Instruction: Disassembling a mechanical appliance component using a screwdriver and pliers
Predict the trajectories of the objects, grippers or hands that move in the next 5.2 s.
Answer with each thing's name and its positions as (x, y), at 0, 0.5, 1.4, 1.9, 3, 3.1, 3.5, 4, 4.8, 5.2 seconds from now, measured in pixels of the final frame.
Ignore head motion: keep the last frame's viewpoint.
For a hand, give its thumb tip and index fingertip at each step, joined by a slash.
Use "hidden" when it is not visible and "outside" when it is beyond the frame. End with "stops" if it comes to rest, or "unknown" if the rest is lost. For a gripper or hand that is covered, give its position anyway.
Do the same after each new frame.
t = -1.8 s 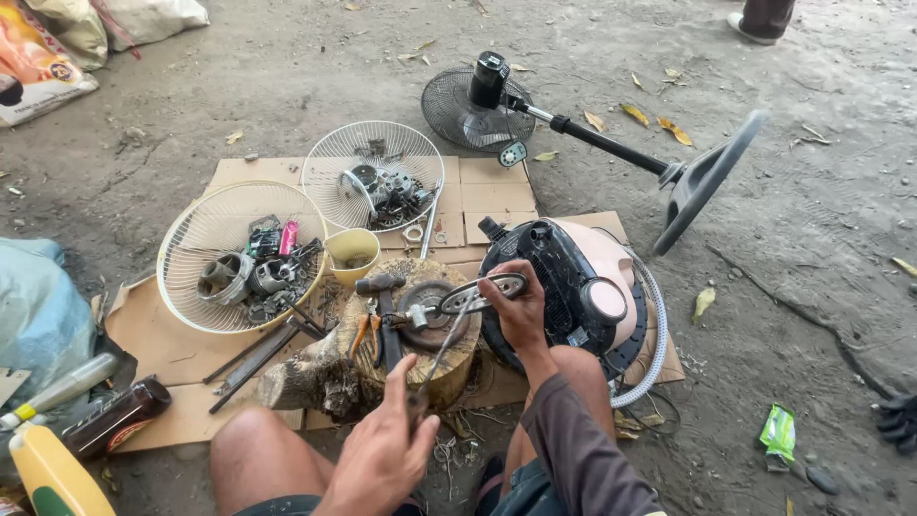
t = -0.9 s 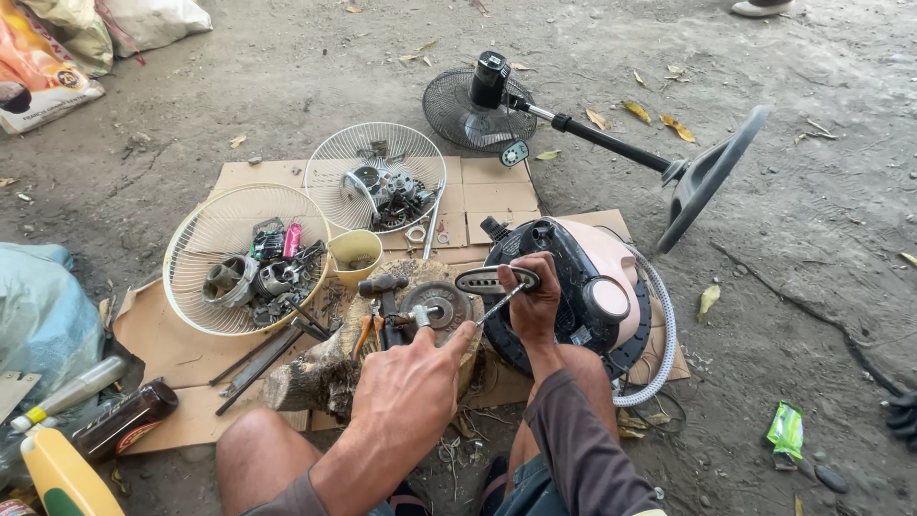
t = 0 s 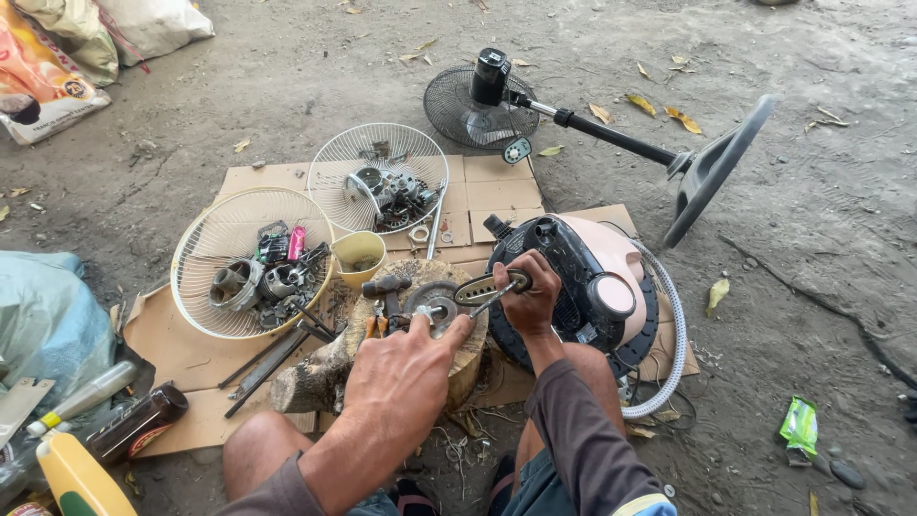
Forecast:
black garment steamer head with perforated metal plate: (493, 287) (491, 287) (492, 290) (487, 288) (486, 277) (487, 276) (497, 274) (501, 271) (517, 271) (515, 273)
long screwdriver with dark handle: (471, 317) (469, 317) (464, 304) (461, 300) (464, 292) (466, 289) (489, 277) (415, 297) (426, 308) (424, 312)
left hand: (428, 360)/(461, 308) (433, 356)/(450, 319) (443, 335)/(446, 306) (453, 334)/(451, 320) (438, 303)/(438, 291) (436, 299)/(435, 290) (454, 283)/(457, 271) (463, 287)/(461, 296) (503, 266)/(487, 281) (490, 276)/(481, 294)
right hand: (498, 265)/(507, 280) (501, 259)/(511, 281) (505, 263)/(514, 281) (501, 257)/(505, 278) (501, 251)/(508, 270) stops

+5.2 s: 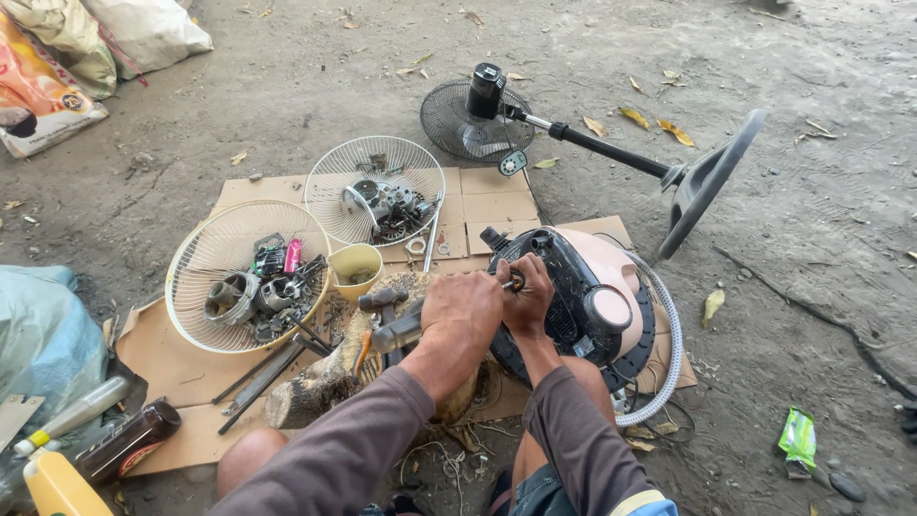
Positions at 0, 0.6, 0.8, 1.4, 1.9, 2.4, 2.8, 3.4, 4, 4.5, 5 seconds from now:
black garment steamer head with perforated metal plate: (510, 282) (512, 280) (515, 279) (489, 289) (486, 287) (491, 290) (490, 290) (498, 286) (511, 284) stops
long screwdriver with dark handle: (420, 322) (423, 312) (429, 314) (473, 263) (456, 301) (477, 301) (480, 300) (407, 316) (417, 318) (427, 314) (431, 311)
left hand: (485, 285)/(476, 304) (497, 278)/(478, 301) (499, 274)/(487, 291) (465, 278)/(470, 281) (434, 318)/(453, 306) (446, 324)/(474, 297) (456, 316)/(480, 292) (468, 300)/(459, 297) (491, 283)/(478, 288) (492, 286)/(479, 292) (493, 282)/(491, 284)

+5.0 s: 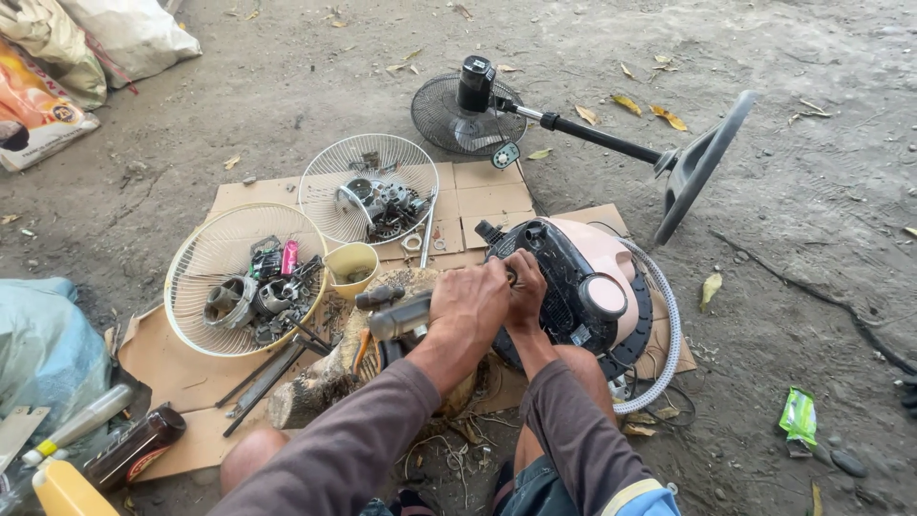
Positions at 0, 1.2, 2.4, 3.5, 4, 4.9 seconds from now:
black garment steamer head with perforated metal plate: (510, 275) (509, 277) (444, 288) (444, 291) (476, 287) (477, 288)
long screwdriver with dark handle: (426, 308) (422, 304) (417, 334) (424, 345) (446, 320) hidden
left hand: (486, 278)/(485, 279) (485, 284)/(487, 290) (498, 285)/(488, 284) (492, 290)/(482, 290) (465, 316)/(456, 329) (477, 310)/(451, 282)
right hand: (498, 264)/(501, 275) (483, 263)/(493, 272) (480, 264)/(492, 278) (481, 276)/(485, 275) (471, 273)/(496, 273) (471, 272)/(493, 274)

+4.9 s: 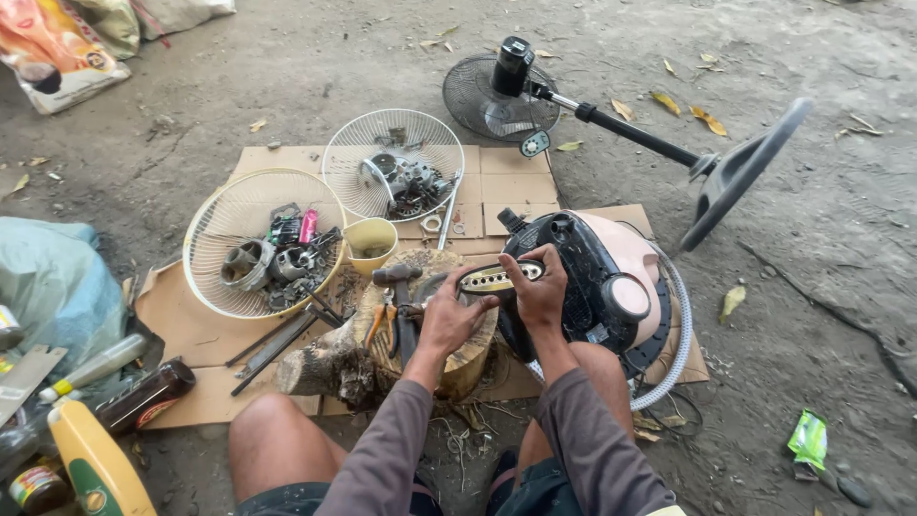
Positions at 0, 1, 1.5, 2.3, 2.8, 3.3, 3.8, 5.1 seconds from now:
black garment steamer head with perforated metal plate: (502, 277) (526, 226) (510, 243) (485, 231) (513, 236) (502, 247) (507, 199) (540, 196)
long screwdriver with dark handle: hidden (468, 281) (462, 303) (451, 342) (484, 361) hidden hidden (506, 293)
left hand: (501, 299)/(475, 268) (484, 296)/(469, 272) (497, 307)/(490, 287) (451, 357)/(458, 331) (487, 373)/(487, 376) (489, 488)/(487, 481) unknown
right hand: (497, 260)/(519, 263) (513, 246)/(519, 240) (479, 282)/(495, 250) (480, 266)/(500, 230) (494, 254)/(521, 233) (467, 267)/(492, 253) (480, 218)/(499, 210) (525, 221)/(537, 210)

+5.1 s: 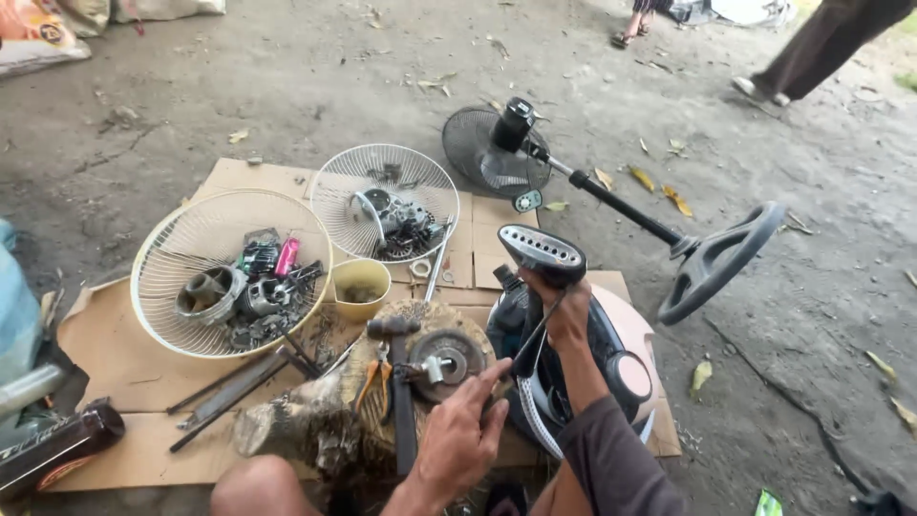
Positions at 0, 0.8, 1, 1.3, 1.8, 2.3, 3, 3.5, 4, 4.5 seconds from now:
black garment steamer head with perforated metal plate: (543, 254) (521, 240) (517, 238) (508, 243) (488, 252) (451, 291) (476, 338) (479, 330) (480, 327) (476, 322)
long screwdriver with dark handle: (513, 363) (492, 332) (485, 335) (487, 345) (473, 328) (421, 342) (440, 357) (432, 360) (442, 359) (442, 354)
left hand: (501, 407)/(507, 360) (481, 365)/(487, 326) (478, 366)/(484, 325) (487, 376)/(485, 335) (475, 365)/(463, 319) (423, 374)/(422, 340) (432, 391)/(442, 364) (429, 383)/(431, 361) (438, 385)/(442, 359) (438, 381)/(442, 354)
right hand: (526, 278)/(537, 266) (504, 259)/(515, 249) (501, 259)/(514, 245) (493, 266)/(506, 249) (477, 276)/(488, 264) (440, 316)/(456, 296) (475, 358)/(497, 348) (474, 343)/(497, 334) (476, 335)/(496, 323) (471, 337)/(489, 320)

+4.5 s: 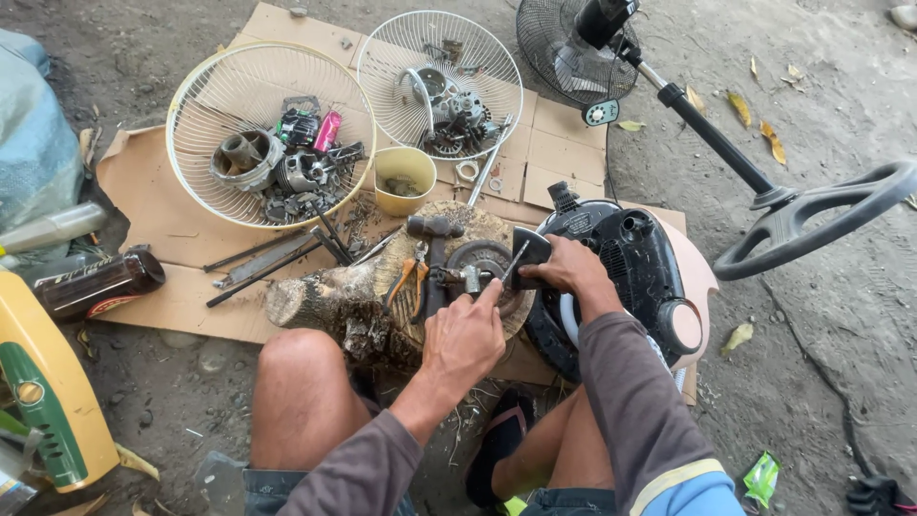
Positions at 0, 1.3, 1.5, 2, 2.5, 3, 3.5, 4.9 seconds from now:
black garment steamer head with perforated metal plate: (530, 257) (548, 216) (553, 218) (553, 217) (557, 202) (577, 196) (594, 200) (601, 202)
long screwdriver with dark handle: (502, 284) (497, 278) (503, 281) (506, 285) (502, 280) (510, 281) (515, 285) (527, 293)
left hand: (493, 311)/(500, 284) (498, 306)/(477, 297) (487, 293)/(493, 314) (484, 292)/(496, 315) (501, 306)/(487, 301) (499, 306)/(485, 296) (505, 315)/(488, 298) (523, 320)/(509, 305)
right hand: (522, 270)/(542, 257) (536, 240)/(561, 223) (538, 242)/(563, 228) (538, 242)/(564, 231) (548, 220)/(570, 205) (558, 216)/(589, 194) (572, 222)/(609, 198) (582, 225)/(620, 200)

